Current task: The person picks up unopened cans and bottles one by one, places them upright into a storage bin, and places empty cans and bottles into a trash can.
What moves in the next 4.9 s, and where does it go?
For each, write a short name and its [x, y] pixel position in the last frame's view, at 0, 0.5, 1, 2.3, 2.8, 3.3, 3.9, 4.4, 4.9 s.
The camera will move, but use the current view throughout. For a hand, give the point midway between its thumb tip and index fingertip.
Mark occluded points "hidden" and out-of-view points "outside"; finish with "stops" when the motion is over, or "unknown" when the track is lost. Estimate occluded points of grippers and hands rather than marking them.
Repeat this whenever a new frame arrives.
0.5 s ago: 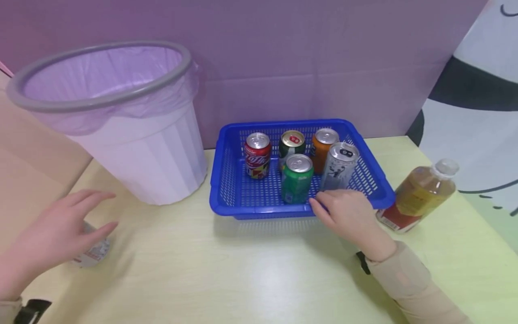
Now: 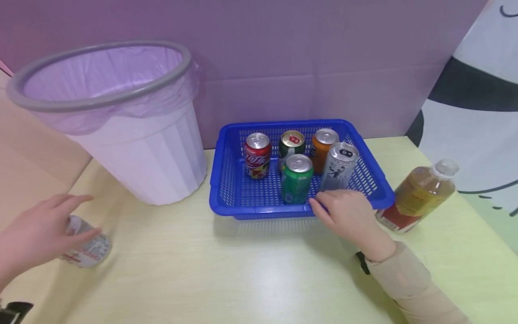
silver and white soda can: [79, 244] [79, 244] [80, 243] [84, 242] [85, 241] [91, 235] [104, 231] [134, 226] [151, 224]
left hand: [100, 215] [86, 223] [85, 226] [83, 228] [81, 229] [84, 227] [99, 221] [130, 226] [146, 222]

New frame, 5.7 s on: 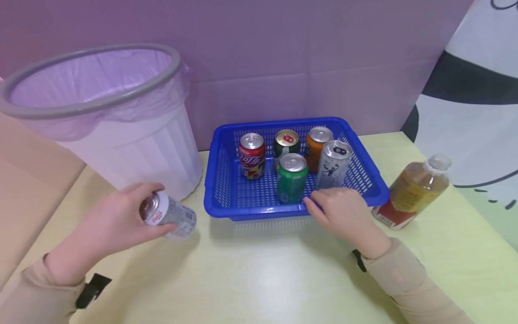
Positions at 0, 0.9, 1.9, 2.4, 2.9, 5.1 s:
silver and white soda can: [168, 214] [204, 167] [251, 184] stops
left hand: [168, 210] [205, 162] [257, 179] [262, 182] [265, 182] unknown

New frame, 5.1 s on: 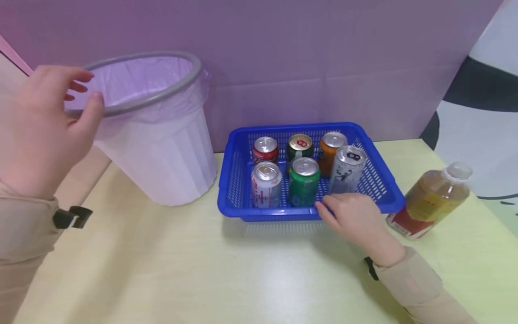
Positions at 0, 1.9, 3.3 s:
right hand: [326, 210] [449, 162] unknown

